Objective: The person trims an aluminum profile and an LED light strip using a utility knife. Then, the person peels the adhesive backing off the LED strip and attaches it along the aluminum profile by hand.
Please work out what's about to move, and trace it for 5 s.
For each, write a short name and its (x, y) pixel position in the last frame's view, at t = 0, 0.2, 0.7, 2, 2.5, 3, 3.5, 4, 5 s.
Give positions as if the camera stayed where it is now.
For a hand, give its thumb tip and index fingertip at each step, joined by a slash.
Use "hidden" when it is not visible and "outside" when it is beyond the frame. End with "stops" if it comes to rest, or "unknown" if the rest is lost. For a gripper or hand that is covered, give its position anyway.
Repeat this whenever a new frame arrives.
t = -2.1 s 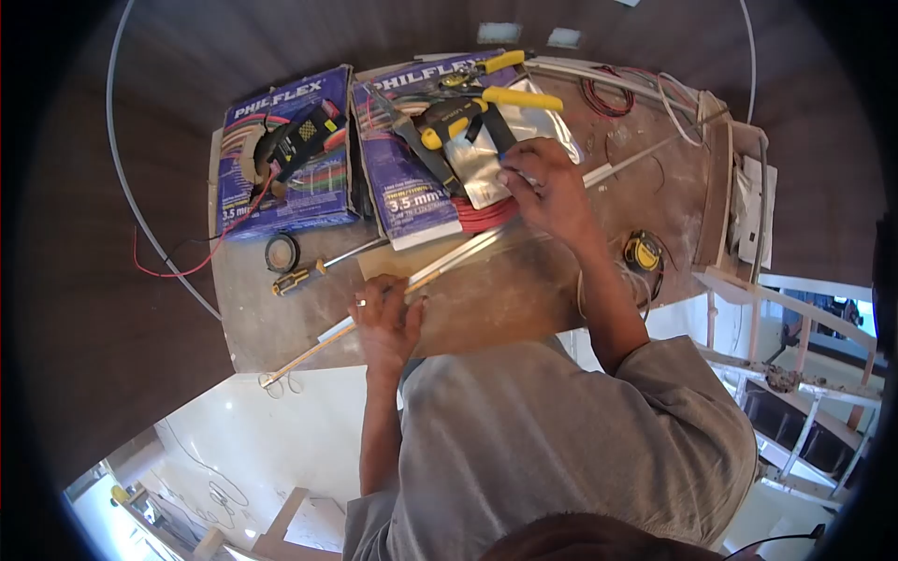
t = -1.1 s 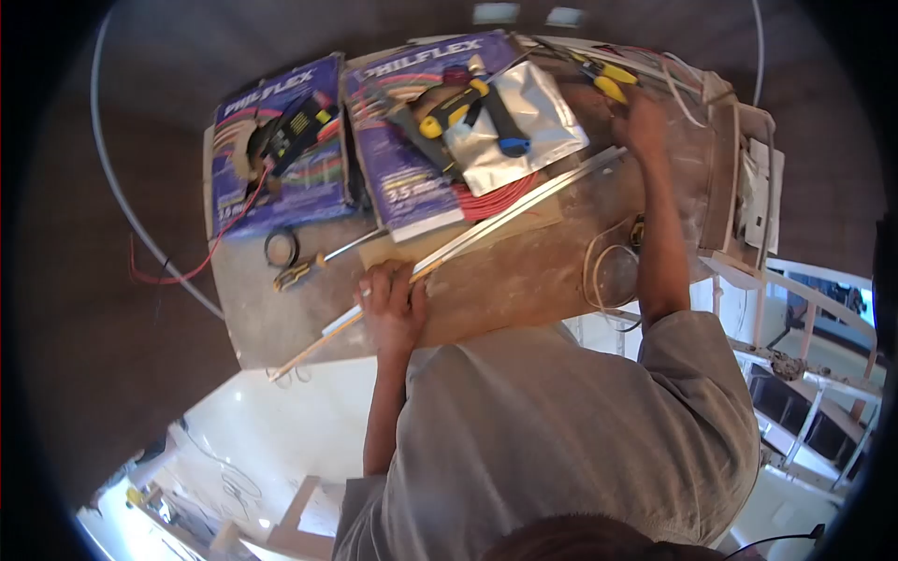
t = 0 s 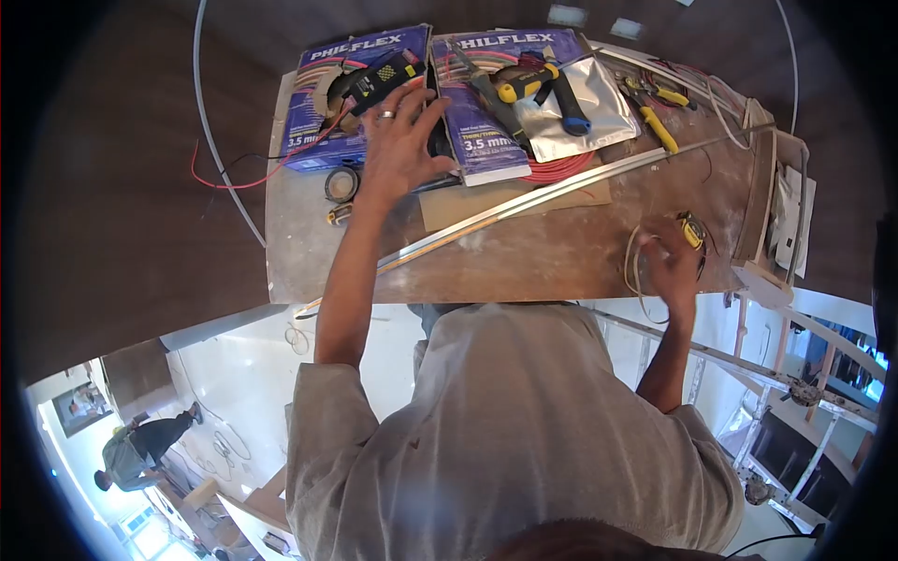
green-handled scissors: hidden hidden (431, 115) (554, 218) (538, 208) stops
long aluminum profile: (533, 196) (533, 196) (533, 196) (525, 215) (522, 222) stops
left hand: (447, 164)/(447, 98) (436, 164)/(429, 129) (438, 139)/(431, 140) (473, 235)/(472, 211) (468, 239)/(469, 223) stops
right hand: (642, 233)/(645, 215) (555, 258)/(551, 234) (539, 290)/(536, 270) (570, 228)/(558, 200) (556, 216)/(563, 195) (554, 208)/(555, 195) (555, 219)/(560, 200) (553, 224)/(559, 200) (548, 226)/(557, 201)

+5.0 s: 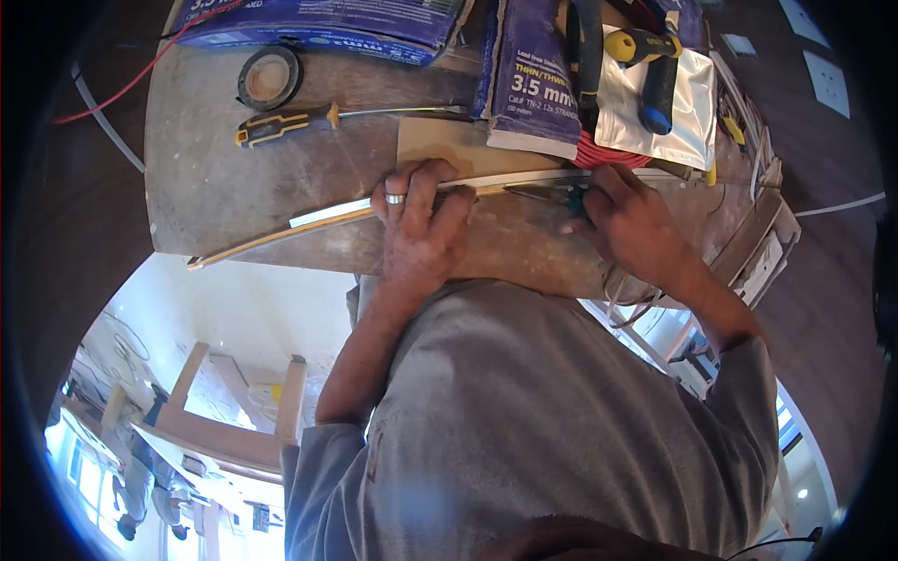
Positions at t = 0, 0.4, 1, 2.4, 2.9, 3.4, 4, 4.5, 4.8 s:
LED light strip: (473, 191) (470, 191) (472, 191) (470, 191) (370, 214) (366, 210) (412, 203) (357, 217) (356, 217)
long aluminum profile: (512, 177) (510, 178) (510, 178) (505, 181) (489, 167) (471, 172) (506, 175) (483, 173) (483, 173)
left hand: (455, 205)/(470, 194) (455, 205)/(469, 194) (458, 206)/(468, 193) (452, 218)/(455, 195) (195, 274)/(177, 263) (192, 274)/(195, 256) (193, 264)/(194, 247) (195, 272)/(188, 267) (196, 267)/(190, 263)
right hand: (572, 229)/(596, 204) (563, 227)/(589, 202) (555, 231)/(586, 204) (547, 227)/(570, 204) (555, 213)/(565, 186) (561, 193)/(549, 193) (558, 228)/(585, 207) (559, 214)/(592, 195) (563, 215)/(594, 195)

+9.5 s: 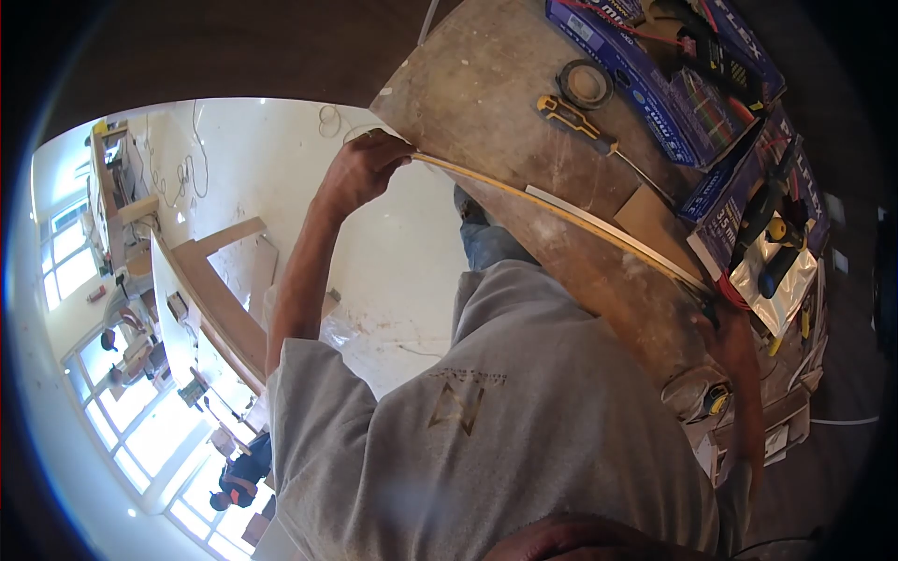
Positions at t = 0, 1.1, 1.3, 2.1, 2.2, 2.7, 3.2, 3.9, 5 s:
right hand: (698, 317)/(713, 309) (700, 319)/(714, 311) (699, 318)/(717, 316) (704, 318)/(719, 316) (704, 320)/(718, 316) (703, 320)/(719, 316) (705, 321)/(724, 321) (711, 322)/(724, 316) (715, 323)/(724, 304)

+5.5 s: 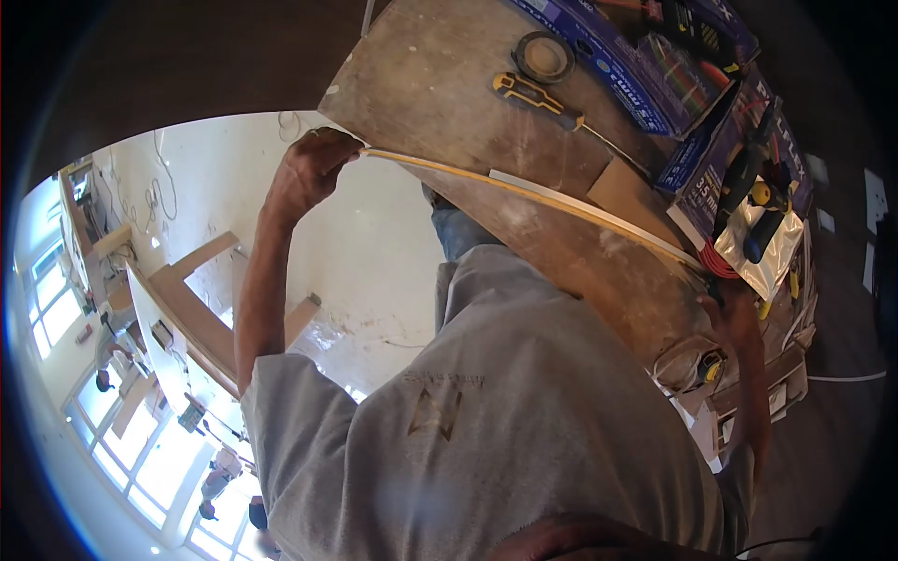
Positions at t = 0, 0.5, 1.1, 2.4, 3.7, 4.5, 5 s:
green-handled scissors: (700, 283) (710, 293) (711, 289) (710, 290) (713, 291) stops
LED light strip: (547, 202) (562, 208) (607, 230) (610, 222) (553, 204) stops
long aluminum profile: (631, 229) (645, 236) (656, 237) (668, 245) (652, 226) stops
left hand: (345, 151)/(358, 141) (352, 154)/(360, 143) (455, 186)/(469, 167) (351, 144)/(342, 125) (351, 152)/(354, 136) (352, 150)/(356, 140) (352, 152)/(362, 143)
right hand: (701, 292)/(711, 278) (706, 300)/(716, 277) (705, 307)/(722, 295) stops

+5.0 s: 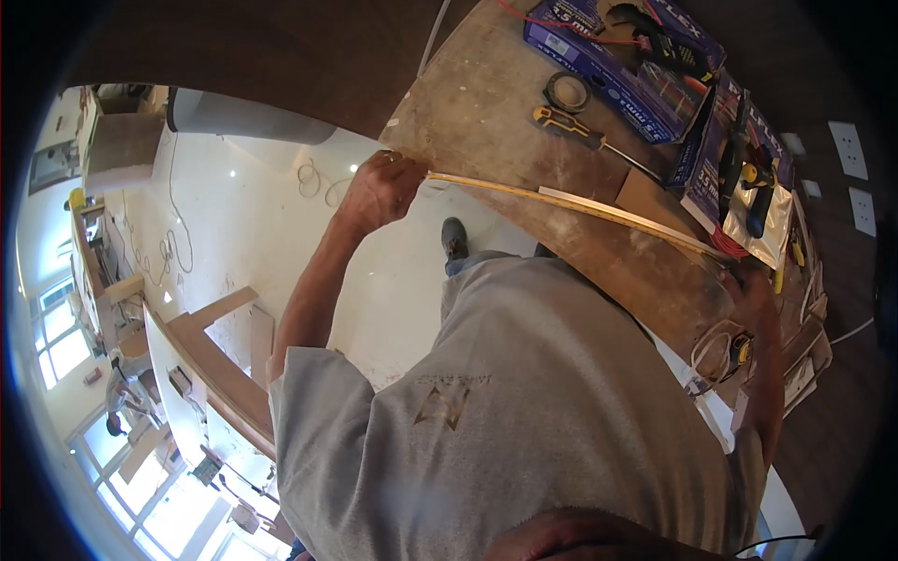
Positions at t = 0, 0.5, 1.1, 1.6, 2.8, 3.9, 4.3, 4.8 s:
green-handled scissors: (732, 271) (733, 277) (729, 273) (726, 268) (723, 269) (720, 275) stops
LED light strip: (592, 212) (617, 218) (635, 227) (632, 225) (632, 225) (635, 230) stops
long aluminum profile: (665, 230) (654, 230) (670, 236) (669, 236) (673, 237) (681, 240) stops
right hand: (726, 270)/(735, 273) (728, 290)/(740, 285) (734, 287)/(739, 282) (732, 280)/(736, 279) (720, 286)/(735, 275) stops

